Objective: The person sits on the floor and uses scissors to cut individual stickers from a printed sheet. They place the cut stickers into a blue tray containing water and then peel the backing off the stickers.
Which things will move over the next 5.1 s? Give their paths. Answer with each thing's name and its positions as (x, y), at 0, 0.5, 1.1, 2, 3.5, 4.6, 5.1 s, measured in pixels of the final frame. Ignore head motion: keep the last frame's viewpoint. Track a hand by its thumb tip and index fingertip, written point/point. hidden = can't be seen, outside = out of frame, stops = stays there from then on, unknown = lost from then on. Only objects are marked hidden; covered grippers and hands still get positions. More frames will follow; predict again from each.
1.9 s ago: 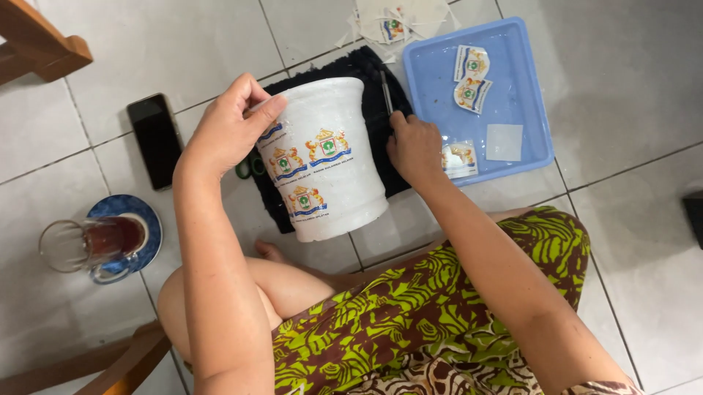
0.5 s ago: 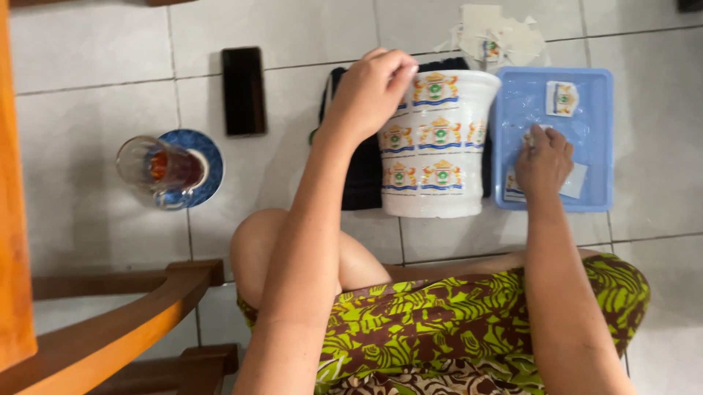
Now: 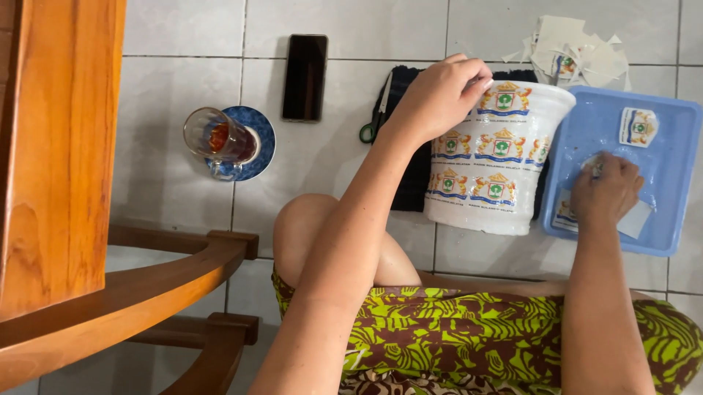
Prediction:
white pot with crest decals: (491, 156) (488, 161) (487, 159) (487, 159) (475, 162) (463, 157) (468, 157)
cut-out crest sticker: (595, 167) (600, 165) (599, 165) (602, 164) (595, 168) (581, 166) (579, 169)
left hand: (484, 82)/(482, 89) (490, 85)/(490, 84) (330, 72)/(278, 65) (503, 61)/(491, 1) (506, 86)/(505, 89) (486, 89)/(487, 87) (491, 90)/(491, 86)
right hand: (593, 168)/(607, 153) (593, 168)/(608, 155) (587, 170)/(603, 160) (599, 165)/(612, 153) (584, 177)/(601, 162) (564, 170)/(599, 157) (566, 171)/(601, 157)

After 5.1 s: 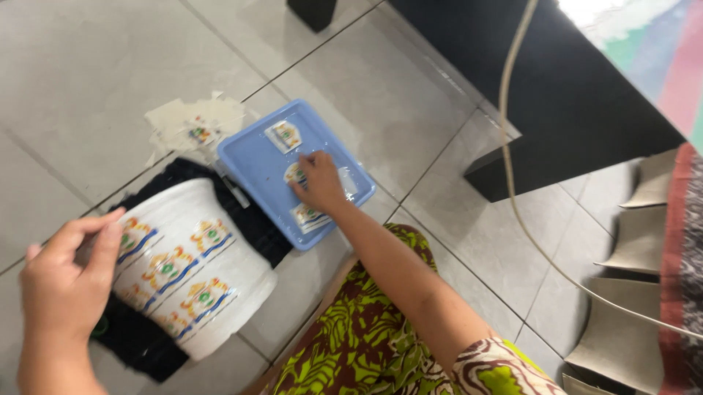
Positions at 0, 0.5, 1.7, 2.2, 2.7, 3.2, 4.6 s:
cut-out crest sticker: (297, 176) (301, 173) (295, 165) (292, 169) (286, 165) hidden (294, 165)
left hand: (116, 226)/(119, 218) (118, 220)/(125, 222) (112, 216)/(123, 220) (128, 220)/(116, 209) (306, 184)/(302, 170) (302, 161)/(305, 163) (305, 166)/(304, 168)
right hand: (292, 183)/(301, 156) (297, 179)/(301, 160) (297, 169)/(304, 148) (323, 158)/(318, 144) (314, 152)/(313, 151) (327, 153)/(315, 145) (314, 167)/(301, 166)

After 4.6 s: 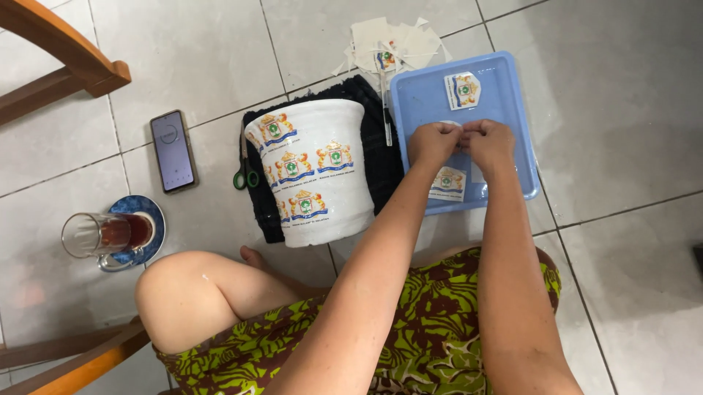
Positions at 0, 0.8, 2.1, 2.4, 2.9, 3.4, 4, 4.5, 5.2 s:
cut-out crest sticker: (453, 127) (450, 127) (443, 128) (444, 127) (446, 125) (447, 126) (447, 126) (445, 128) (434, 135)
left hand: (463, 133)/(461, 134) (460, 130)/(459, 132) (455, 135)/(454, 135) (454, 133)/(454, 133) (455, 130)/(454, 131) (455, 130)/(451, 132) (454, 130)/(455, 131) (453, 132)/(450, 134) (434, 147)/(438, 132)
right hand: (473, 137)/(459, 131) (468, 139)/(465, 130) (474, 127)/(466, 125) (461, 128)/(459, 130) (466, 128)/(457, 128) (460, 137)/(460, 131) (460, 140)/(461, 131) (460, 137)/(458, 132) (454, 132)/(454, 136)

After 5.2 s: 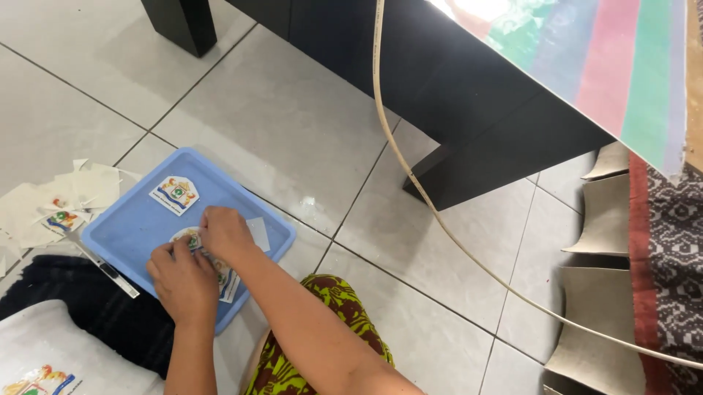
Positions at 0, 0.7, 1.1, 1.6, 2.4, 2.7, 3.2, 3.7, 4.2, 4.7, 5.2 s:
cut-out crest sticker: (192, 241) (190, 236) (191, 231) (185, 230) (204, 233) (202, 235) (204, 238) (201, 238) (197, 238) (188, 236) (200, 239)
left hand: (194, 257)/(186, 243) (201, 248)/(189, 234) (203, 244)/(192, 230) (211, 235)/(193, 233) (194, 239)/(198, 248) (196, 233)/(207, 241) (188, 233)/(199, 235) (191, 232)/(199, 234) (191, 237)/(203, 246) (186, 236)/(199, 242) (191, 224)/(196, 235)

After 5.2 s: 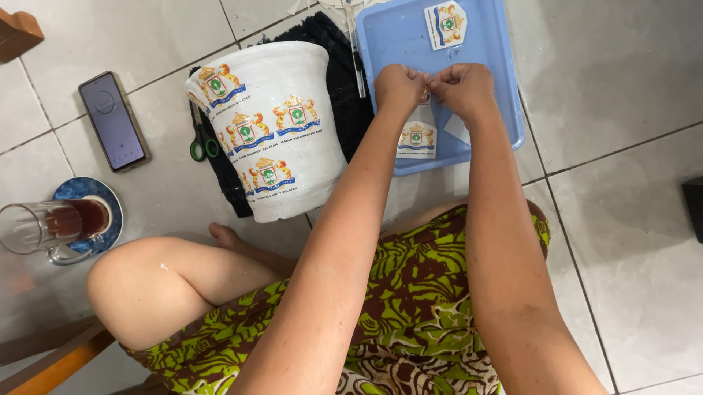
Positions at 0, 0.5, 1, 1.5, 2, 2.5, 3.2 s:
cut-out crest sticker: (425, 93) (427, 93) (427, 90) (424, 84) (425, 88) (422, 82) (421, 80)
left hand: (426, 74)/(421, 88) (427, 76)/(428, 86) (430, 79)/(422, 80) (422, 83)/(424, 89) (425, 80)/(425, 84) (421, 72)/(415, 74) (411, 106)/(418, 82)
right hand: (433, 85)/(432, 88) (434, 86)/(433, 87) (435, 88)/(429, 86) (434, 92)/(430, 90) (432, 89)/(431, 88) (429, 81)/(434, 87) (442, 75)/(439, 70)

